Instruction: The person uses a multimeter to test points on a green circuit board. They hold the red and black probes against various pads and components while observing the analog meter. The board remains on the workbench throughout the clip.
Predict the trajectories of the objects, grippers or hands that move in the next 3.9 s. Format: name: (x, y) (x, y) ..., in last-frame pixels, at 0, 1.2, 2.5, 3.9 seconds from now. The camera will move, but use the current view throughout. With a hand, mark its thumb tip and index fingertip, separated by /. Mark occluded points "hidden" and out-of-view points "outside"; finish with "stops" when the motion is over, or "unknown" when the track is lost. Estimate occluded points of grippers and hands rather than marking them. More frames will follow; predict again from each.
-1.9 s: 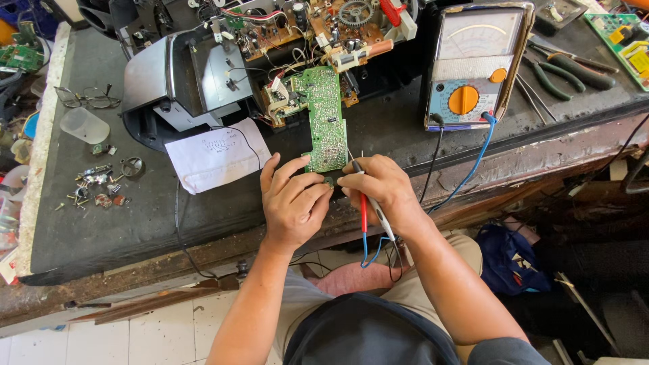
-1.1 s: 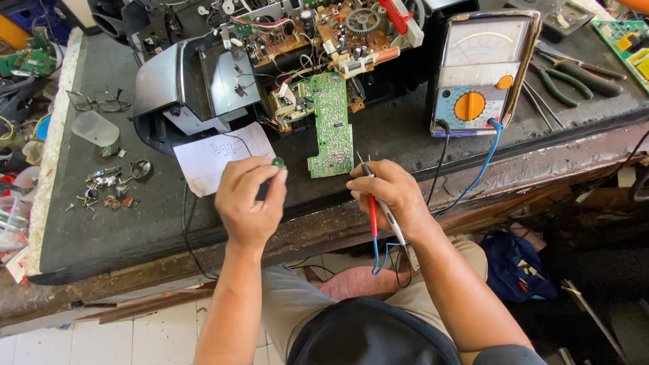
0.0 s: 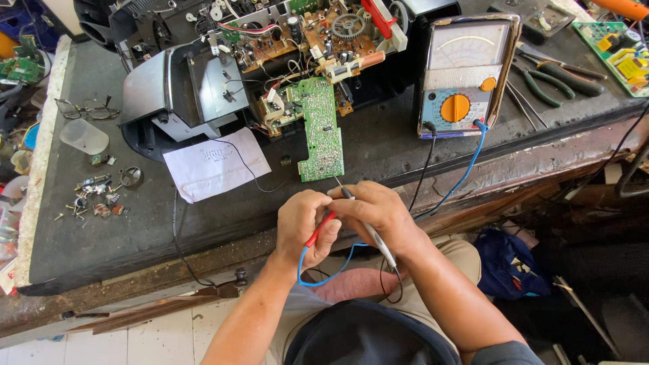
red multimeter probe: (319, 230) (300, 191) (298, 195) (299, 197)
grey multimeter probe with black lead: (372, 232) (383, 198) stops
left hand: (335, 225)/(329, 201) (315, 180)/(308, 182) (312, 182)/(306, 189) (313, 185)/(306, 191)
right hand: (339, 209)/(328, 207) (346, 181)/(348, 170) stops

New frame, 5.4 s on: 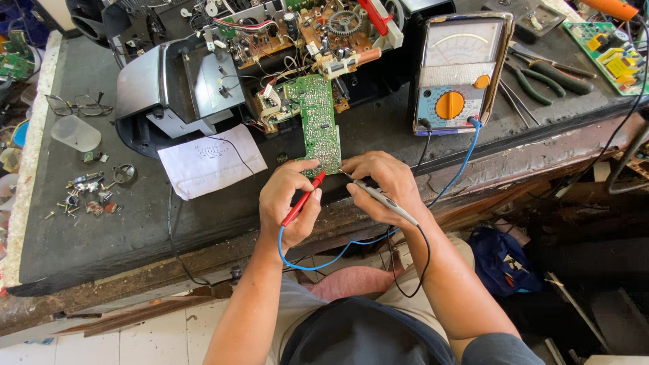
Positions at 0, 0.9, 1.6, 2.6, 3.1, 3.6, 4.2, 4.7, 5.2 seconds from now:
grey multimeter probe with black lead: (384, 201) (386, 197) (390, 189) stops

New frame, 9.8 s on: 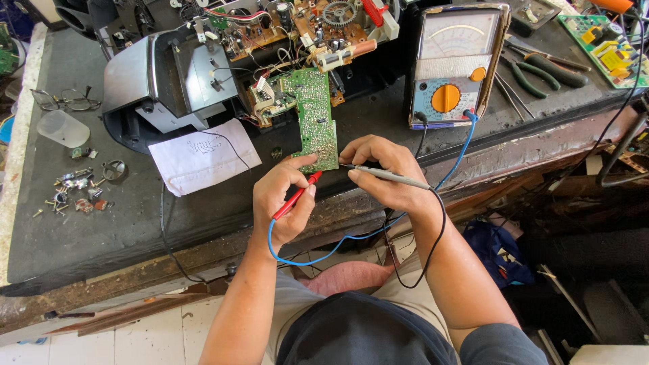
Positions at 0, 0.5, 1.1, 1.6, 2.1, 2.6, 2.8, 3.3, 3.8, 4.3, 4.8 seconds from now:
grey multimeter probe with black lead: (392, 176) (391, 176) (388, 175) (390, 162) (391, 150) (390, 152) (390, 151) (390, 153) stops
right hand: (351, 172)/(355, 167) (347, 171)/(353, 164) (346, 171)/(352, 164) (349, 164)/(351, 158) stops

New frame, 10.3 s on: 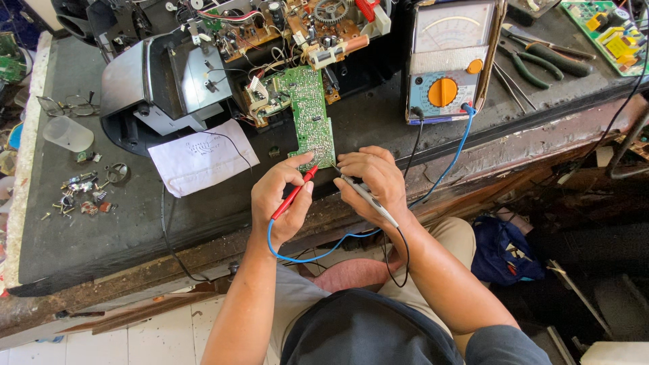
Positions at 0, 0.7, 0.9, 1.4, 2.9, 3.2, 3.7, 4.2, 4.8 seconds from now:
red multimeter probe: (294, 193) (295, 193) (295, 192) (297, 192) (293, 195) (293, 194) (288, 206) (357, 226) (359, 218)
grey multimeter probe with black lead: (369, 200) (366, 198) (362, 201) (347, 211) (351, 210) (351, 210) (366, 221) (371, 238) (372, 231)
left hand: (310, 181)/(301, 186) (311, 181)/(303, 186) (311, 181)/(303, 187) (312, 181)/(304, 187) (308, 181)/(300, 188) (308, 182)/(300, 188) (300, 191)/(296, 199) (328, 200)/(331, 202) (318, 167)/(304, 143)
right hand: (334, 179)/(341, 173) (331, 178)/(337, 171) (329, 178)/(335, 173) (320, 182)/(328, 176) (322, 182)/(328, 179) (323, 182)/(329, 177) (335, 197)/(343, 187) (333, 213)/(333, 195) (340, 209)/(342, 190)

